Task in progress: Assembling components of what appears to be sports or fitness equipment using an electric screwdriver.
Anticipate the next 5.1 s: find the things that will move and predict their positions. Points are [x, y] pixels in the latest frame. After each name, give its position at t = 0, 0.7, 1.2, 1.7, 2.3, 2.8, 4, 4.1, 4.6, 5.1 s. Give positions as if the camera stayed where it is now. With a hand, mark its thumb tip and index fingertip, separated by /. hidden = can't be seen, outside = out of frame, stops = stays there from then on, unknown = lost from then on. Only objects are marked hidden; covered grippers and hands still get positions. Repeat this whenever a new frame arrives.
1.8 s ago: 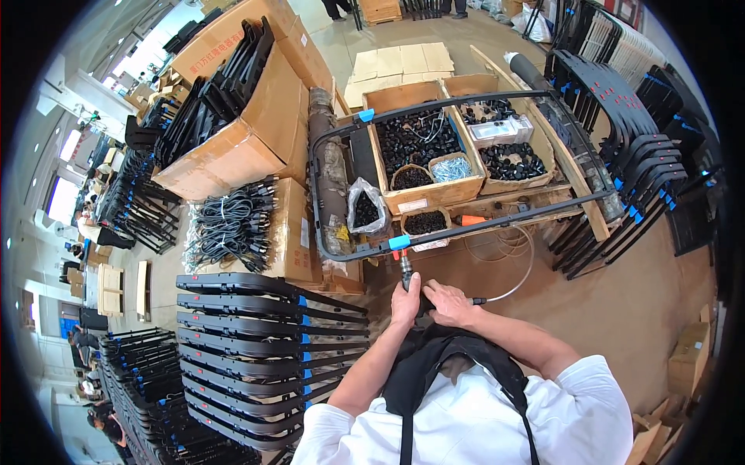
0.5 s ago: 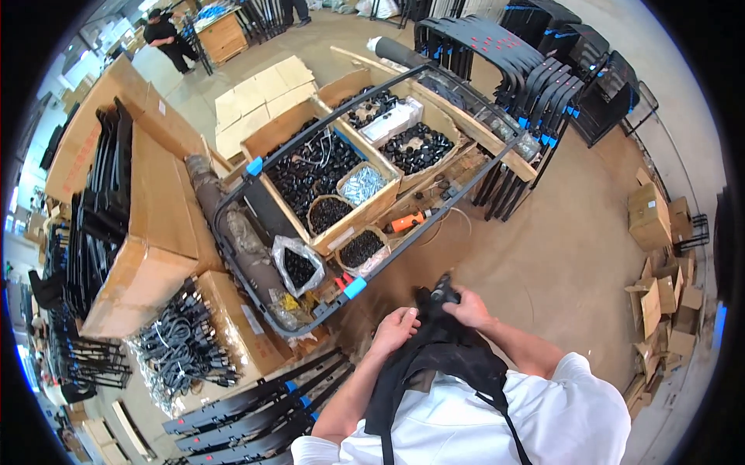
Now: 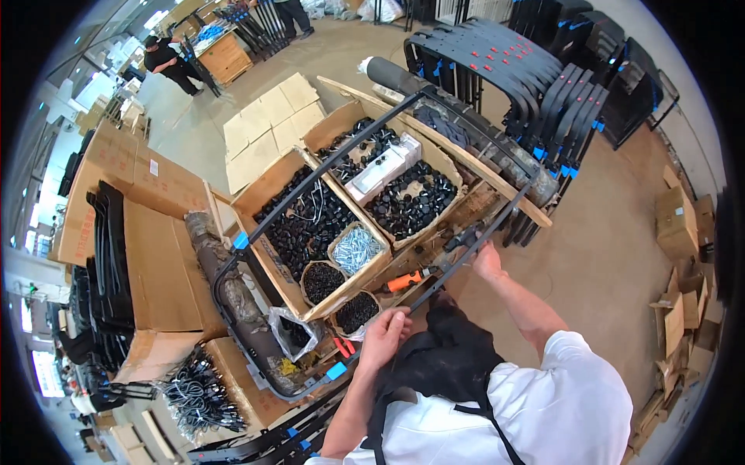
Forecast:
black round screw-in foot: hidden hidden [415, 229] [403, 229] [397, 109] [406, 109] [413, 106] stops
black round screw-in foot: hidden hidden hidden [419, 200] [468, 202] [500, 200] [539, 190] stops
left hand: [400, 315]/[408, 311] [419, 205]/[417, 196] [424, 215]/[422, 206] [411, 213]/[402, 208] [410, 97]/[406, 92] [412, 98]/[417, 91] [415, 94]/[416, 91] stops
right hand: [473, 258]/[479, 236] [482, 266]/[479, 259] [451, 203]/[454, 204] [426, 205]/[426, 204] [474, 196]/[469, 194] [500, 199]/[496, 195] [538, 192]/[538, 184] [536, 192]/[540, 186] [536, 189]/[546, 185] [544, 213]/[556, 207]

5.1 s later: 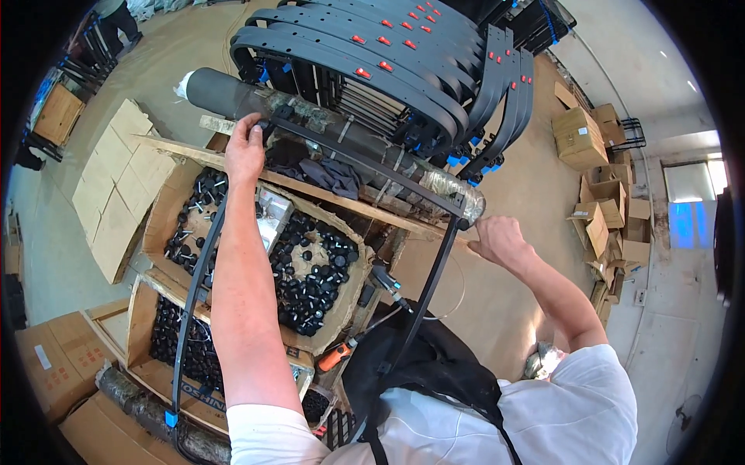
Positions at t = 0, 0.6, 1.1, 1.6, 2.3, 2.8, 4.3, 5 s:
black knob with threaded bolt: hidden hidden hidden hidden hidden hidden [256, 282] [313, 410]
left hand: [262, 123]/[259, 115] [265, 125]/[264, 117] [288, 121]/[253, 106] [232, 120]/[205, 115] [278, 121]/[262, 129] [184, 190]/[181, 192] [263, 283]/[250, 278] [316, 411]/[307, 402]
right hand: [474, 253]/[485, 238] [484, 244]/[487, 237] [459, 223]/[474, 222] [456, 222]/[473, 228] [451, 228]/[466, 223] [459, 224]/[471, 219] [331, 285]/[315, 253] [380, 356]/[368, 341]

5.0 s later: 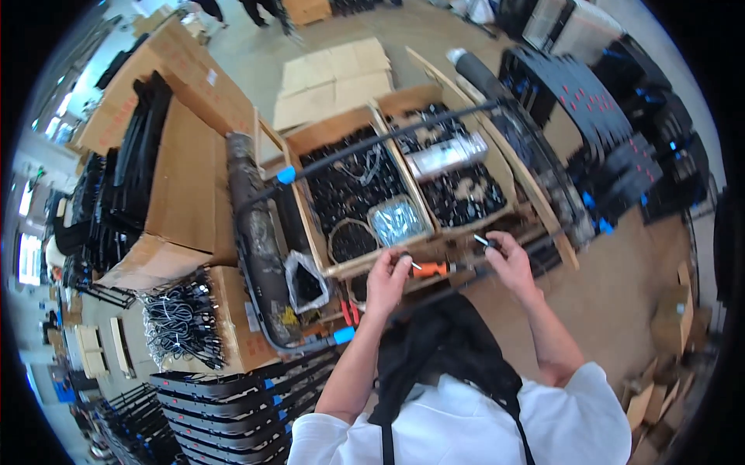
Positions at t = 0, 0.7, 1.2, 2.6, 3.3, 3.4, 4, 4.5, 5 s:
black knob with threaded bolt: [404, 260] [464, 282] [467, 284] hidden hidden hidden hidden hidden [470, 287]
black knob with threaded bolt: [489, 243] [512, 282] [496, 231] [381, 126] hidden hidden hidden hidden [397, 127]
left hand: [408, 260]/[407, 252] [462, 290]/[465, 272] [468, 294]/[465, 274] [473, 293]/[476, 280] [465, 292]/[466, 288] [472, 290]/[474, 283] [466, 285]/[469, 275] [281, 309]/[264, 310] [276, 309]/[260, 306]
right hand: [489, 253]/[488, 239] [509, 292]/[512, 279] [500, 241]/[495, 225] [375, 133]/[382, 127] [377, 136]/[388, 127] [381, 134]/[389, 127] [401, 141]/[400, 128] [398, 123]/[395, 120] [410, 128]/[411, 125]

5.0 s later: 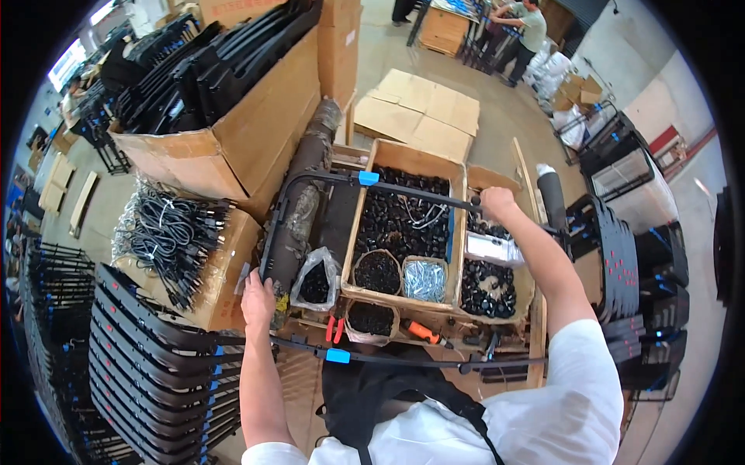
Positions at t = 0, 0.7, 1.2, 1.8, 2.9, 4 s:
bundled black power cord: hidden hidden hidden [166, 258] [48, 260] [327, 311]
left hand: [272, 286]/[257, 272] [272, 284]/[262, 271] [279, 280]/[269, 273] [190, 250]/[183, 244] [50, 246]/[50, 244] [332, 334]/[325, 332]
right hand: [486, 209]/[487, 205] [489, 206]/[489, 201] [479, 204]/[486, 197] [450, 322]/[456, 319] [465, 361]/[476, 362] [455, 364]/[469, 357]

